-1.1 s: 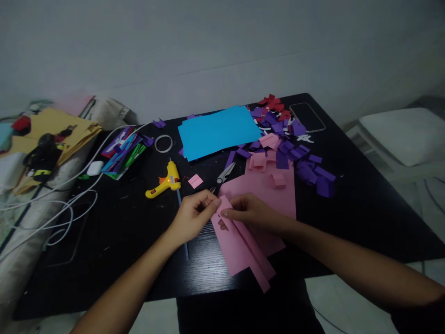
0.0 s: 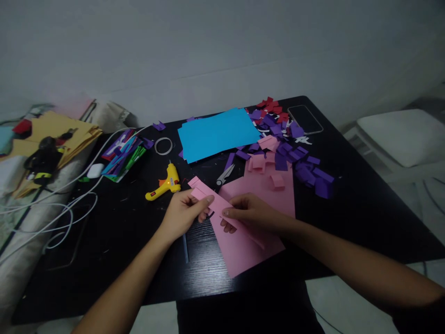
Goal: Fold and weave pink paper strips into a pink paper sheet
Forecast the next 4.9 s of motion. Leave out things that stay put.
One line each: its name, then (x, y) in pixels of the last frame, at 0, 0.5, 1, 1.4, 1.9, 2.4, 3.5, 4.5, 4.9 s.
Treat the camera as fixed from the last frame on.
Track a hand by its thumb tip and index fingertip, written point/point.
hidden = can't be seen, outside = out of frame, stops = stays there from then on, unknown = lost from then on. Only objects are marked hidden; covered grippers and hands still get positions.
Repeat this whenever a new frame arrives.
long folded pink paper strip: (225, 212) (221, 206) (220, 206) (220, 206) (220, 206) (222, 205) (214, 199) (212, 194) (206, 192)
left hand: (214, 198)/(207, 209) (222, 204)/(216, 216) (223, 206)/(218, 217) (223, 206)/(218, 217) (222, 203)/(215, 219) (223, 205)/(214, 221) (217, 200)/(209, 214) (220, 199)/(214, 208) (220, 199)/(216, 211)
right hand: (220, 214)/(222, 223) (221, 210)/(223, 219) (221, 206)/(221, 224) (220, 208)/(222, 224) (220, 210)/(223, 223) (221, 209)/(224, 227) (222, 207)/(224, 222) stops

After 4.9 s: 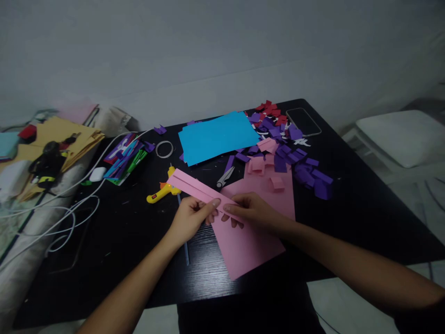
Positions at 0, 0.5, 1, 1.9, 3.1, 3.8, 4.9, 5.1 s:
long folded pink paper strip: (207, 195) (202, 196) (201, 196) (188, 192) (183, 189) (205, 196) (227, 212) (226, 236)
left hand: (221, 201)/(217, 213) (222, 201)/(218, 212) (221, 202)/(218, 211) (209, 195)/(208, 204) (203, 192)/(202, 205) (207, 193)/(206, 207) (203, 206)/(192, 217) (204, 235)/(193, 248)
right hand: (221, 206)/(223, 219) (222, 209)/(223, 220) (222, 208)/(224, 220) (226, 205)/(229, 215) (232, 205)/(232, 210) (224, 208)/(230, 216) (230, 216)/(227, 209) (242, 236)/(235, 227)

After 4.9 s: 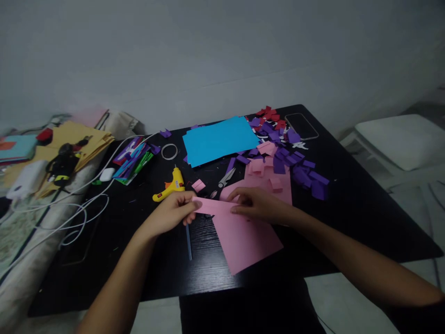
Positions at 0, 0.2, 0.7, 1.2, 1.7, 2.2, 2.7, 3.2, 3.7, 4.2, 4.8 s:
long folded pink paper strip: (228, 210) (227, 232) (231, 263) (240, 274) (238, 272) stops
left hand: (205, 203)/(195, 214) (206, 230)/(196, 242) (201, 261)/(193, 257) (229, 292)/(239, 284) (225, 287)/(237, 279) (225, 288)/(238, 278) (228, 288)/(239, 278) (224, 286)/(240, 272) (222, 284)/(239, 271) (223, 284)/(239, 271) (234, 288)/(246, 275)
right hand: (231, 213)/(228, 207) (242, 232)/(235, 224) (256, 286)/(244, 280) (261, 284)/(249, 284) (259, 279)/(246, 283) (257, 278)/(246, 279) (256, 279)/(246, 281) (256, 281)/(243, 277) (266, 274)/(262, 272) (281, 272)/(282, 267) (262, 280)/(253, 279)

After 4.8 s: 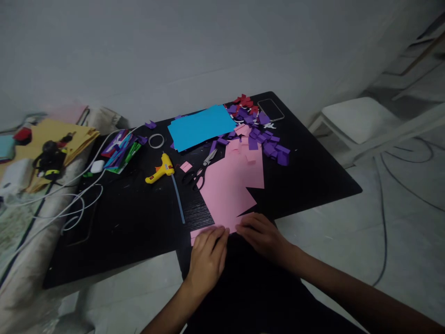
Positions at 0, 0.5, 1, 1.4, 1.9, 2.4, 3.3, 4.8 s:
left hand: (221, 241)/(229, 229) (224, 238)/(232, 227) (223, 237)/(232, 225) (216, 239)/(223, 229) (212, 241)/(220, 231) (209, 242)/(215, 236) (202, 242)/(206, 235) (203, 242)/(210, 232)
right hand: (243, 231)/(235, 231) (241, 231)/(234, 231) (241, 232)/(233, 230) (240, 229)/(234, 229) (240, 230)/(234, 228) (228, 233)/(222, 236) (232, 233)/(225, 230) (263, 221)/(260, 217)

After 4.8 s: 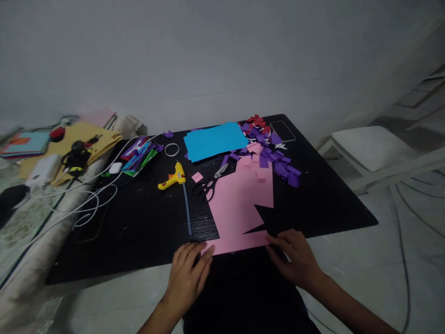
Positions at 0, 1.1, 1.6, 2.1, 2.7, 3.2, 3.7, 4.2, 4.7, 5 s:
long folded pink paper strip: (235, 243) (227, 195) (220, 202) (219, 205) (216, 205) (211, 201) stops
left hand: (207, 256)/(215, 246) (213, 172)/(217, 174) (219, 179)/(220, 183) (222, 182)/(220, 185) (221, 180)/(221, 186) (221, 178)/(219, 188) (223, 179)/(221, 187) (225, 184)/(224, 196) stops
right hand: (271, 242)/(268, 237) (220, 178)/(222, 185) (222, 181)/(224, 184) (221, 183)/(225, 186) (221, 182)/(227, 184) (216, 199)/(220, 184) (217, 190)/(223, 186) (219, 191)/(222, 182) (221, 187)/(224, 185) (225, 181)/(225, 183)

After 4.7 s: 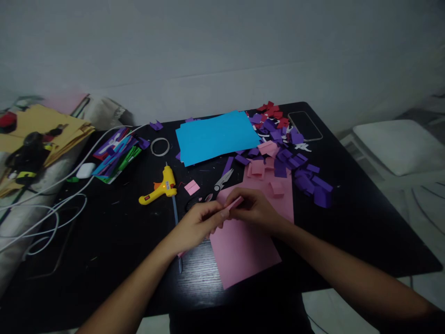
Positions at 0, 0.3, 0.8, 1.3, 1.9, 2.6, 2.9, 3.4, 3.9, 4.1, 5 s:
long folded pink paper strip: (209, 225) (208, 227) (206, 232) (206, 231) (205, 235) (214, 247) (203, 242) (197, 244) stops
left hand: (230, 210)/(225, 225) (227, 207)/(227, 222) (228, 211)/(220, 221) (227, 213)/(220, 223) (230, 215)/(227, 220) (226, 204)/(223, 213) stops
right hand: (224, 212)/(228, 207) (229, 201)/(229, 202) (232, 194)/(231, 189) (228, 194)/(229, 191) (226, 199)/(230, 197) (224, 204)/(227, 202) (225, 206)/(225, 203) (223, 209)/(222, 202) (223, 209)/(224, 205) stops

